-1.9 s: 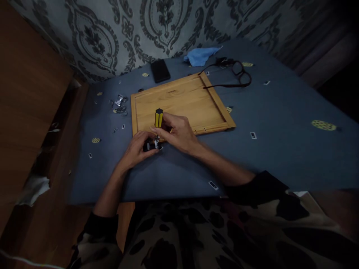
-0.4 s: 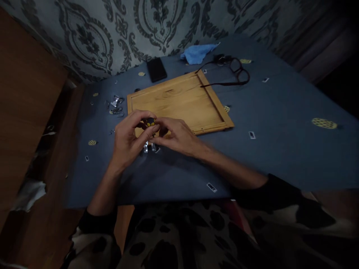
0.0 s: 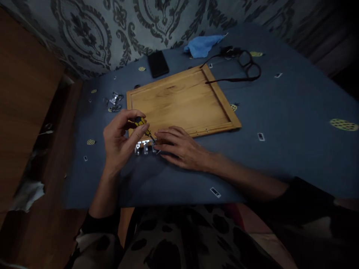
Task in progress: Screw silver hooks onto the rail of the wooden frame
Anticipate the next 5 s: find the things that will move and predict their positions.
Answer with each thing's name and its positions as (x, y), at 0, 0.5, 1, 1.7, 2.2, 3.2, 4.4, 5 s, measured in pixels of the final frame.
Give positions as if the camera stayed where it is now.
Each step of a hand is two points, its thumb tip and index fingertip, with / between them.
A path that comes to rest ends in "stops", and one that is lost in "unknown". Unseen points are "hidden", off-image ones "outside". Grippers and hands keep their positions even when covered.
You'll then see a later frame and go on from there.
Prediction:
yellow and black screwdriver: (145, 129) (142, 129) (141, 130) (137, 129) (139, 130) (138, 129) (130, 140) (125, 142)
left hand: (148, 124)/(146, 118) (143, 123)/(140, 117) (143, 123)/(138, 118) (139, 124)/(132, 115) (140, 125)/(136, 116) (142, 123)/(139, 115) (138, 130)/(145, 141) (109, 114)/(128, 133)
right hand: (162, 154)/(154, 148) (165, 150)/(152, 148) (164, 151)/(153, 150) (167, 150)/(153, 149) (167, 150)/(153, 149) stops

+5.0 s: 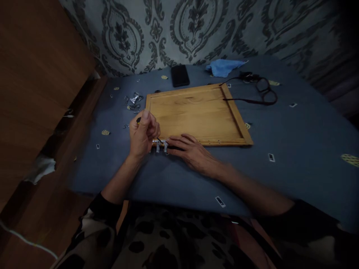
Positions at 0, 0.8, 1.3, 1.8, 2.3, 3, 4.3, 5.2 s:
yellow and black screwdriver: (151, 133) (157, 132) (160, 132) (163, 132) (163, 132) (162, 133) (162, 131) (158, 124)
left hand: (148, 105)/(152, 127) (154, 106)/(157, 129) (167, 109)/(164, 126) (175, 107)/(172, 114) (175, 106)/(173, 114) (171, 105)/(169, 114) (173, 102)/(170, 108) (173, 103)/(174, 107)

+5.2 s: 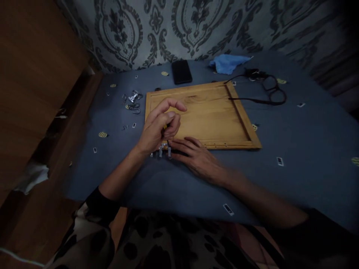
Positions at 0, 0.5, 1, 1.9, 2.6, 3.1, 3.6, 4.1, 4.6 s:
yellow and black screwdriver: (164, 131) (169, 132) (174, 138) (171, 133) (171, 126) (173, 131) (181, 132) (171, 132) (166, 130)
left hand: (182, 108)/(182, 111) (186, 106)/(180, 114) (189, 106)/(186, 122) (182, 108)/(182, 119) (182, 98)/(177, 111) (179, 102)/(177, 109) (195, 102)/(190, 115) (178, 96)/(177, 112) (164, 93)/(168, 112)

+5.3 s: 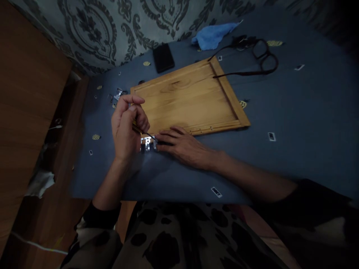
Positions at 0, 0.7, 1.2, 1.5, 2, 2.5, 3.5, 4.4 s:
left hand: (137, 101)/(141, 104) (144, 101)/(146, 108) (121, 97)/(128, 106) (129, 100)/(133, 106) (136, 96)/(140, 102) (144, 101)/(142, 105) (123, 100)/(136, 115) (142, 99)/(143, 106)

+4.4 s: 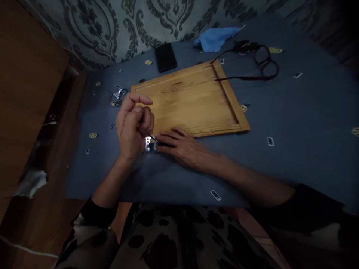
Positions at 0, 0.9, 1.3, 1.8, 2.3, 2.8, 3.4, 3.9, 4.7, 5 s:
yellow and black screwdriver: (142, 129) (134, 130) (138, 133) (137, 130) (132, 128) (136, 128) (145, 133) (140, 125) (130, 127) (136, 127)
left hand: (147, 99)/(148, 106) (125, 96)/(134, 109) (140, 103)/(143, 110) (138, 101)/(143, 113) (122, 97)/(136, 112) (130, 98)/(141, 113) (147, 101)/(151, 112) (148, 99)/(152, 111) (108, 91)/(132, 114) (121, 92)/(139, 115)

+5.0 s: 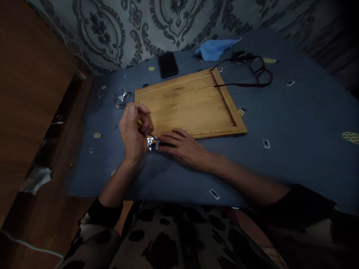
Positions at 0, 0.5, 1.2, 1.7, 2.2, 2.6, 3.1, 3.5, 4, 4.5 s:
yellow and black screwdriver: (142, 126) (145, 128) (152, 128) (140, 124) (139, 124) (142, 126) (147, 127) (144, 124) (136, 124) (141, 126)
left hand: (130, 93)/(145, 115) (142, 103)/(150, 117) (165, 101)/(164, 111) (137, 91)/(141, 108) (131, 97)/(139, 110) (137, 99)/(143, 112) (153, 103)/(152, 108) (156, 100)/(154, 108) (133, 96)/(137, 105) (139, 101)/(143, 110)

